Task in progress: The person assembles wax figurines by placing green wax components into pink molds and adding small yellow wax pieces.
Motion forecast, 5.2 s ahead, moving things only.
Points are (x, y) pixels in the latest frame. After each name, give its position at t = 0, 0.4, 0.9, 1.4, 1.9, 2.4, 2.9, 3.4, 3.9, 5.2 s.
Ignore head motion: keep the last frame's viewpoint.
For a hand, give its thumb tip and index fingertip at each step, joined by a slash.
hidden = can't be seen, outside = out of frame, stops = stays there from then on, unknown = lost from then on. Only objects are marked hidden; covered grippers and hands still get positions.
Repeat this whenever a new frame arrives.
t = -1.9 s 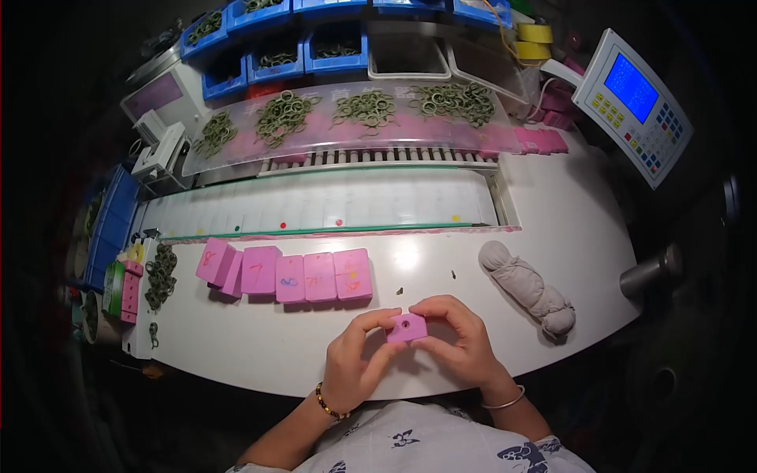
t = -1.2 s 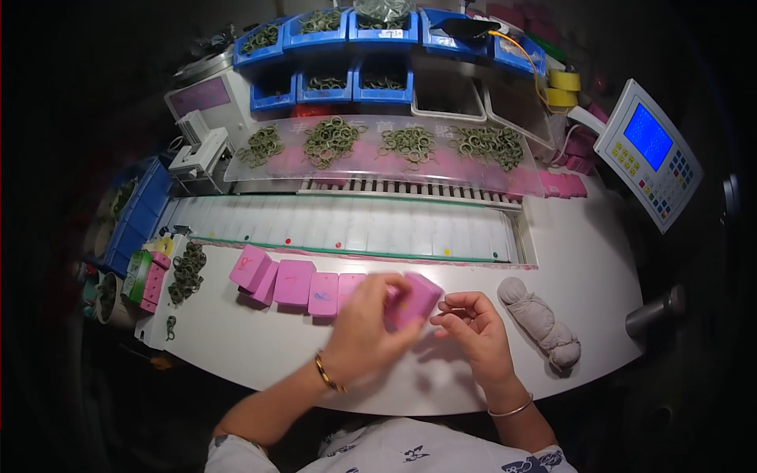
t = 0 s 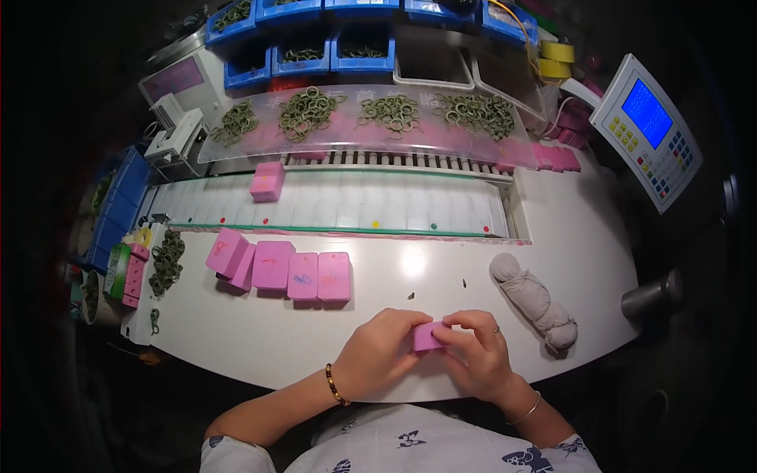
pink rubber mold: (428, 337) (427, 341) (423, 338) (420, 337) (419, 340) (422, 338) (423, 348) (424, 341) (441, 359) (435, 365)
white cloth powder pouch: (533, 302) (533, 302) (533, 302) (533, 302) (533, 302) (526, 291) (464, 337) (515, 335) (536, 309) (536, 309)
pink and yellow mold core half: hidden hidden (418, 343) (417, 357) (448, 293) (445, 274) (445, 274) (445, 274) (440, 277) (424, 305)
pink and yellow mold core half: hidden hidden (429, 343) (428, 357) (461, 296) (457, 284) (457, 284) (457, 284) (453, 281) (442, 310)
green wax ring: hidden hidden (424, 346) (424, 359) (455, 299) (451, 281) (451, 281) (451, 281) (448, 281) (431, 299)
left hand: (421, 349)/(425, 314) (406, 355)/(417, 324) (393, 317)/(420, 314) (420, 378)/(429, 321) (419, 378)/(427, 311) (422, 380)/(429, 299) (421, 378)/(429, 298) (423, 377)/(429, 320) (437, 385)/(444, 375) (426, 303)/(432, 293)
right hand: (444, 350)/(440, 327) (442, 351)/(430, 336) (432, 373)/(429, 373) (435, 371)/(433, 355) (451, 313)/(457, 290) (515, 292)/(517, 257) (448, 354)/(425, 333) (496, 343)/(472, 323) (454, 290)/(455, 276) (438, 313)/(446, 305)

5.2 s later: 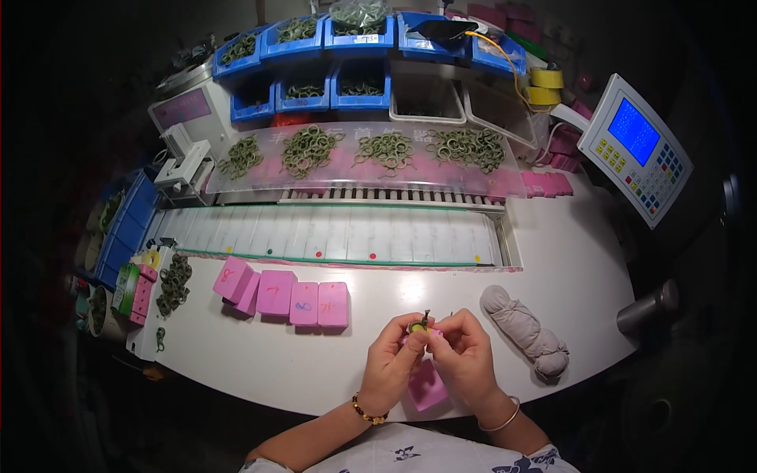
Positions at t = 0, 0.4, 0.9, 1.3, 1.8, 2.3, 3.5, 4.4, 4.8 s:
pink and yellow mold core half: (415, 330) (400, 328) hidden hidden hidden (430, 308) (437, 351) (479, 321) (492, 300)
pink and yellow mold core half: (433, 335) (453, 320) (468, 325) (478, 328) (489, 332) (473, 322) (452, 350) (484, 312) (499, 290)
left hand: (418, 329)/(424, 319) (419, 328)/(417, 314) (428, 335)/(430, 316) (420, 307)/(432, 321) (460, 141)/(469, 164) (424, 312)/(429, 289) (436, 363)/(438, 345) (429, 361)/(437, 336) (402, 358)/(402, 330)
right hand: (430, 338)/(437, 331) (461, 311)/(452, 308) (442, 320)/(438, 325) (464, 318)/(467, 314) (471, 337)/(471, 318) (473, 323)/(466, 311) (450, 361)/(461, 345) (467, 333)/(472, 302) (490, 309)/(493, 286)

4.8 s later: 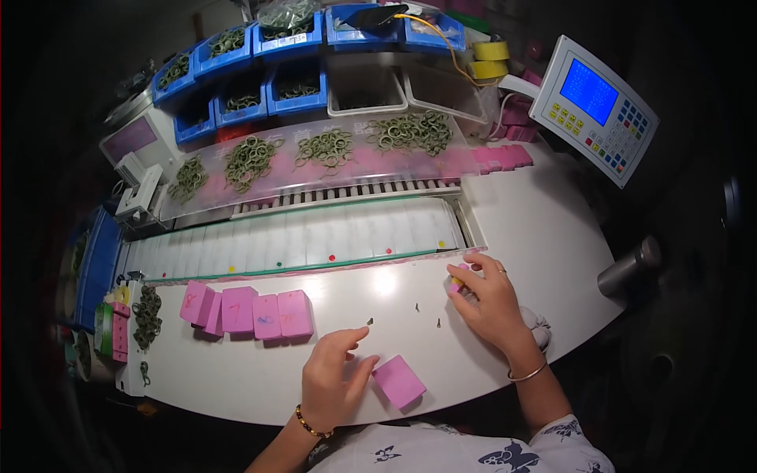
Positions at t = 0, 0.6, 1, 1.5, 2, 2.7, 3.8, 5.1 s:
pink rubber mold: (399, 382) (399, 382) (399, 382) (403, 381) (386, 360) (382, 359) (389, 362) (247, 235)
pink and yellow mold core half: (455, 286) (453, 288) (468, 290) (451, 289) (402, 373) (412, 368) hidden hidden
pink and yellow mold core half: (461, 274) (459, 277) (473, 276) (458, 280) (407, 360) (418, 354) hidden hidden
left hand: (372, 358)/(363, 331) (364, 369)/(358, 347) (373, 379)/(367, 358) (408, 407)/(404, 379) (390, 380)/(369, 359) (405, 388)/(377, 365) (393, 394)/(393, 377) (259, 242)/(244, 232)
right hand: (457, 294)/(455, 270) (458, 297)/(459, 273) (469, 295)/(477, 280) (456, 301)/(463, 278) (397, 384)/(407, 343) (408, 383)/(419, 341) (394, 393)/(401, 336) (559, 292)/(567, 277)

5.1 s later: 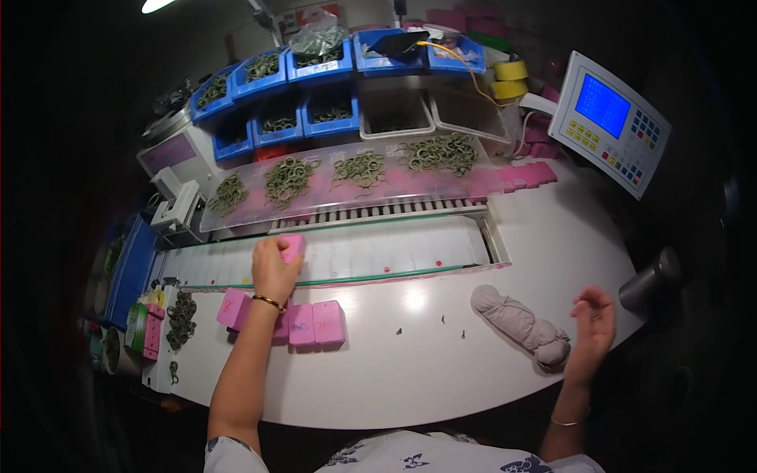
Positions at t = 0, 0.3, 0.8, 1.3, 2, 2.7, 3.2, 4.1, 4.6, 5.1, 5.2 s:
pink rubber mold: (290, 247) (262, 242) (190, 255) (190, 255) (190, 255) (190, 255) (190, 255) (190, 255) hidden hidden hidden
pink rubber mold marked 7: (329, 323) (329, 323) (329, 323) (329, 323) (329, 323) (329, 323) (329, 323) (347, 324) (406, 365) (403, 357) (405, 359)
steel thermos bottle: (647, 283) (647, 283) (647, 283) (647, 283) (647, 283) (648, 282) (654, 304) stops
steel thermos lid: (668, 263) (668, 263) (667, 261) (691, 244) (646, 316) hidden hidden hidden hidden hidden hidden
left hand: (298, 255)/(283, 246) (273, 245)/(259, 235) (364, 322)/(362, 299) (353, 341)/(353, 320) (352, 357)/(351, 336) (355, 369)/(353, 348) (353, 371)/(349, 350) (352, 346)/(343, 305) (396, 381)/(401, 351) (386, 354)/(392, 347) (385, 348)/(395, 346)
right hand: (579, 304)/(587, 290) (661, 289)/(670, 280) (658, 261)/(674, 247) (683, 242)/(695, 236) (637, 310)/(649, 307) (633, 284)/(655, 281) (643, 297)/(658, 294) (551, 323)/(588, 302) (423, 373)/(411, 361) (425, 377)/(409, 367) (425, 385)/(412, 379)

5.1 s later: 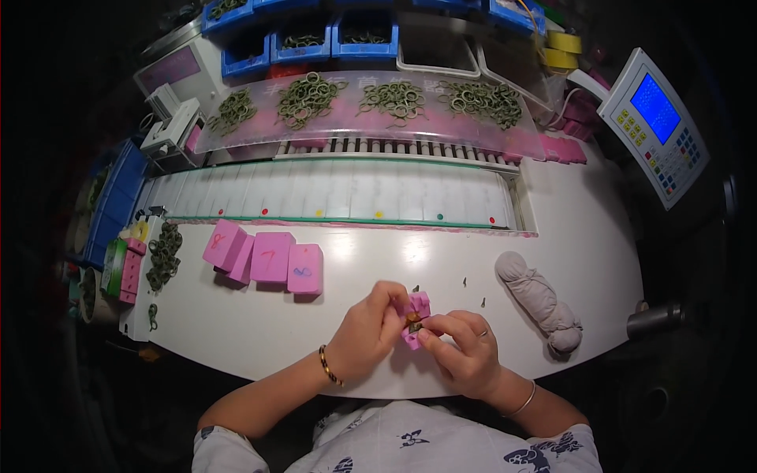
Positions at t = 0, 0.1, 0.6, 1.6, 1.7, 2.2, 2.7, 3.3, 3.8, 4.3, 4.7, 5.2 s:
pink rubber mold marked 7: (416, 319) (418, 321) (422, 328) (423, 332) (423, 331) (420, 331) (415, 316) (431, 354) stops
white cloth powder pouch: (538, 302) (538, 302) (538, 302) (538, 302) (538, 302) (517, 294) (474, 350) (533, 300) stops
pink and amber mold core half: hidden hidden (414, 355) (445, 273) (445, 269) (445, 269) (445, 269) (440, 272) (437, 260) (399, 237) (397, 265) (399, 272)
pink and amber mold core half: hidden hidden (433, 353) (461, 277) (460, 279) (460, 279) (460, 279) (453, 279) (461, 263) (466, 244) (459, 246) (450, 248)
green wax ring: (415, 325) (416, 330) (423, 354) (453, 284) (449, 279) (449, 279) (449, 279) (444, 283) (451, 256) (465, 234) (434, 249) (409, 242)
left hand: (395, 313)/(403, 306) (394, 305)/(406, 304) (421, 372)/(427, 307) (423, 372)/(427, 293) (424, 373)/(430, 295) (418, 372)/(422, 293) (421, 365)/(425, 301) (422, 389)/(438, 385) (436, 266)/(435, 251) (386, 227)/(404, 228) (428, 257)/(431, 253) (406, 237)/(416, 241)
right hand: (435, 344)/(423, 332) (434, 354)/(423, 346) (444, 378)/(433, 375) (456, 280)/(459, 259) (495, 273)/(503, 247) (515, 309)/(495, 276) (449, 368)/(423, 349) (457, 291)/(454, 271) (460, 260)/(456, 264) (470, 237)/(470, 247) (438, 261)/(440, 263) (461, 248)/(457, 247)

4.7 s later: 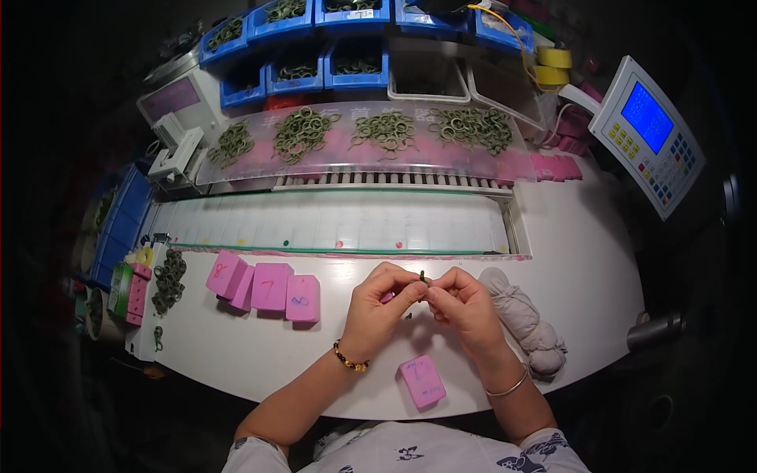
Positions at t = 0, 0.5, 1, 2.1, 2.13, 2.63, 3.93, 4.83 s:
pink and amber mold core half: (388, 296) (390, 303) (392, 310) hidden hidden hidden (411, 278) (425, 290)
pink and amber mold core half: (448, 277) (438, 279) (442, 315) (466, 279) (466, 277) (452, 265) (446, 280) (441, 290)
green wax ring: (423, 280) (399, 274) (419, 293) (439, 200) (443, 186) (475, 101) hidden hidden
left hand: (419, 287)/(422, 282) (398, 269)/(408, 272) (423, 295)/(420, 287) (425, 206)/(425, 203) (430, 190)/(428, 186) (470, 102)/(462, 100) (407, 281)/(405, 264) (417, 292)/(421, 281)
right hand: (429, 290)/(431, 292) (452, 278)/(447, 277) (432, 285)/(430, 291) (460, 277)/(461, 260) (458, 276)/(459, 259) (457, 265)/(444, 257) (450, 286)/(448, 268) (437, 302)/(446, 282)

